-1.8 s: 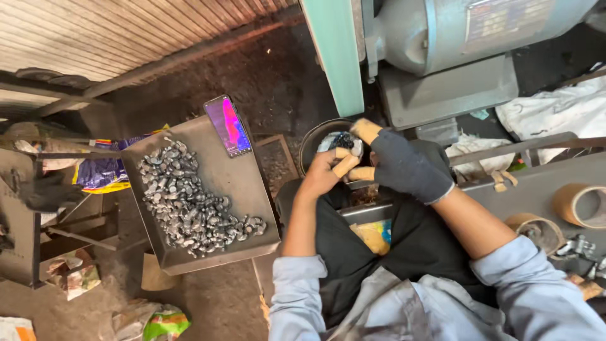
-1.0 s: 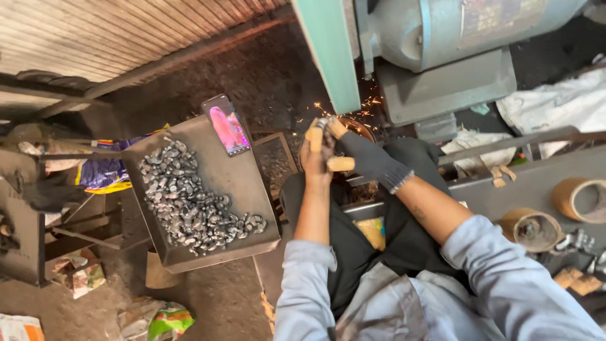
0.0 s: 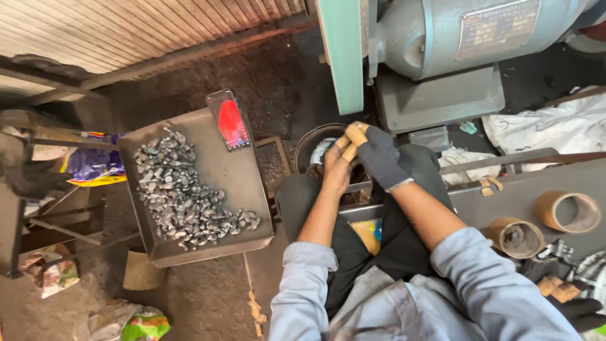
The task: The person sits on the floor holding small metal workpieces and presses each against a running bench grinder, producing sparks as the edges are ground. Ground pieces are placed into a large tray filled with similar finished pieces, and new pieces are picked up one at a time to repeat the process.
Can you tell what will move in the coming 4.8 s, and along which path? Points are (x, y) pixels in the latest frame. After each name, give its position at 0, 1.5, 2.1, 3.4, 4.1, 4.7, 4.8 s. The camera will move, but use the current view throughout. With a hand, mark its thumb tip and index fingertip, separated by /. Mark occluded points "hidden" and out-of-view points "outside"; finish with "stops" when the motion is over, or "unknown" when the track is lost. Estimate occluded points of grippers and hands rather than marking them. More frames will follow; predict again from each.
small shiny metal workpiece: hidden (339, 158) (347, 127) hidden (353, 123) (326, 139) hidden
left hand: (353, 141)/(351, 130) (333, 161)/(326, 148) (345, 126)/(351, 129) (348, 156)/(348, 148) (349, 141)/(347, 132) (288, 154)/(276, 140) (241, 162)/(235, 154)
right hand: (350, 128)/(350, 125) (342, 169)/(342, 157) (337, 134)/(338, 135) (349, 151)/(343, 146) (347, 129)/(346, 130) (333, 158)/(330, 143) (332, 171)/(335, 152)

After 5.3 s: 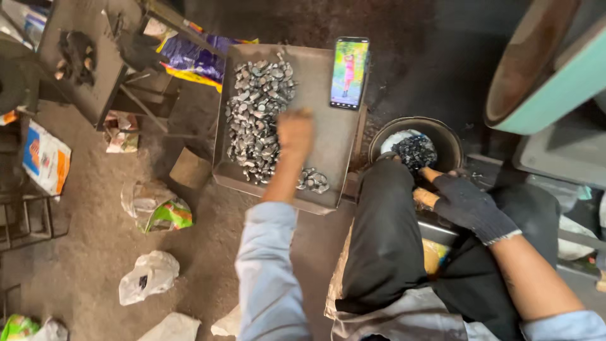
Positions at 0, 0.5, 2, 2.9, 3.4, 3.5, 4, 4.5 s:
small shiny metal workpiece: hidden (320, 123) (484, 136) (465, 123) (487, 132) (481, 131) (487, 138) (467, 117)
left hand: (308, 120)/(308, 115) (313, 116)/(314, 106) (469, 139)/(476, 146) (451, 119)/(455, 107) (482, 157)/(484, 149) (481, 152)/(481, 147) (475, 156)/(478, 136) (457, 118)/(454, 100)
right hand: (418, 195)/(425, 170) (425, 203)/(435, 179) (468, 141)/(465, 131) (455, 142)/(451, 131) (491, 149)/(480, 150) (487, 139)/(480, 143) (490, 145)/(482, 142) (461, 153)/(446, 131)

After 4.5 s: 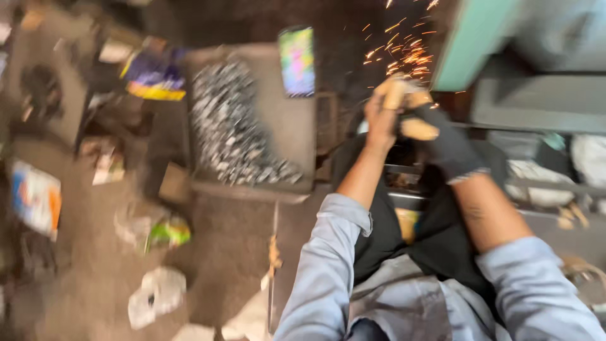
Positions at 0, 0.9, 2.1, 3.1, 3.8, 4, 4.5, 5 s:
small shiny metal workpiece: hidden (412, 147) (416, 135) (432, 98) (432, 104) (420, 92) hidden hidden
left hand: (402, 89)/(398, 73) (410, 150)/(407, 130) (419, 142)/(415, 137) (432, 122)/(433, 116) (424, 116)/(425, 103) (414, 85)/(413, 75) (262, 118)/(261, 116) (408, 154)/(416, 146)
right hand: (405, 120)/(392, 103) (424, 149)/(414, 145) (433, 147)/(444, 129) (440, 110)/(432, 114) (435, 109)/(422, 107) (423, 107)/(411, 95) (400, 146)/(407, 124) (414, 146)/(406, 139)

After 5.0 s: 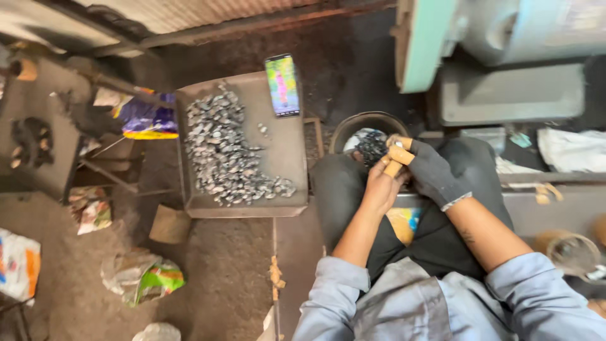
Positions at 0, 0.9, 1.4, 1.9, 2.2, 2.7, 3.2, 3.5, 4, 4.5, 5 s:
small shiny metal workpiece: (397, 145) (393, 118) (391, 103) (401, 127) (405, 107) (401, 113) (378, 103) hidden hidden hidden hidden
small shiny metal workpiece: (262, 129) (262, 129) (262, 129) (262, 129) (262, 129) (262, 129) (262, 129) (307, 137) (403, 154) (409, 106) (421, 118)
left hand: (391, 159)/(396, 151) (399, 147)/(399, 144) (385, 104)/(383, 95) (408, 141)/(408, 137) (406, 127)/(406, 125) (396, 125)/(399, 118) (365, 113)/(357, 97) (267, 131)/(256, 126) (407, 162)/(414, 162) (395, 116)/(400, 114) (405, 143)/(395, 122)
right hand: (393, 149)/(386, 145) (411, 147)/(422, 117) (391, 120)/(382, 112) (407, 127)/(403, 129) (402, 109)/(399, 116) (407, 115)/(398, 114) (390, 127)/(381, 111) (370, 161)/(374, 142) (414, 145)/(397, 150) (389, 113)/(391, 115) (410, 129)/(408, 122)

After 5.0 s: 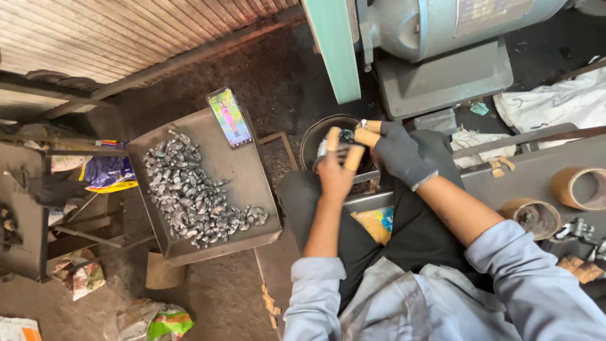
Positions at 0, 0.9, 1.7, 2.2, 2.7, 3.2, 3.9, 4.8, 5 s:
small shiny metal workpiece: (363, 124) (349, 110) (343, 109) hidden hidden hidden hidden hidden hidden
small shiny metal workpiece: hidden hidden hidden hidden (338, 141) (352, 112) (360, 132) (349, 114) (349, 116)
left hand: (357, 148)/(343, 130) (365, 129)/(363, 123) (337, 113)/(335, 107) (262, 168)/(254, 152) (336, 152)/(334, 143) (351, 114)/(357, 114) (365, 145)/(352, 129) (363, 125)/(362, 119) (361, 128)/(359, 122)
right hand: (358, 135)/(355, 128) (354, 119)/(352, 120) (347, 118)/(339, 118) (340, 156)/(342, 135) (343, 144)/(335, 142) (345, 120)/(345, 120) (363, 126)/(360, 131) (352, 117)/(352, 118) (347, 114)/(349, 115)

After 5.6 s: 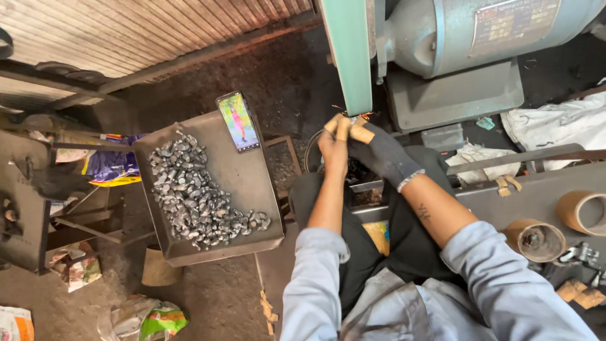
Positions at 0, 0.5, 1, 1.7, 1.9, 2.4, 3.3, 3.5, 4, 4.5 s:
small shiny metal workpiece: (349, 120) (339, 156) hidden hidden hidden hidden hidden hidden hidden hidden
small shiny metal workpiece: hidden hidden (331, 154) (362, 123) (364, 146) (356, 127) (364, 120) (360, 124) (349, 120) hidden
left hand: (345, 119)/(342, 112) (263, 174)/(258, 168) (325, 164)/(326, 158) (357, 133)/(363, 130) (361, 156)/(364, 154) (357, 136)/(351, 124) (368, 138)/(368, 136) (367, 139)/(361, 134) (342, 119)/(340, 110) (246, 181)/(243, 175)
right hand: (357, 130)/(348, 127) (343, 173)/(347, 154) (345, 168)/(338, 157) (345, 133)/(345, 131) (357, 165)/(357, 140) (362, 135)/(353, 134) (359, 126)/(359, 130) (354, 130)/(359, 128) (353, 130)/(344, 126) (342, 176)/(344, 153)

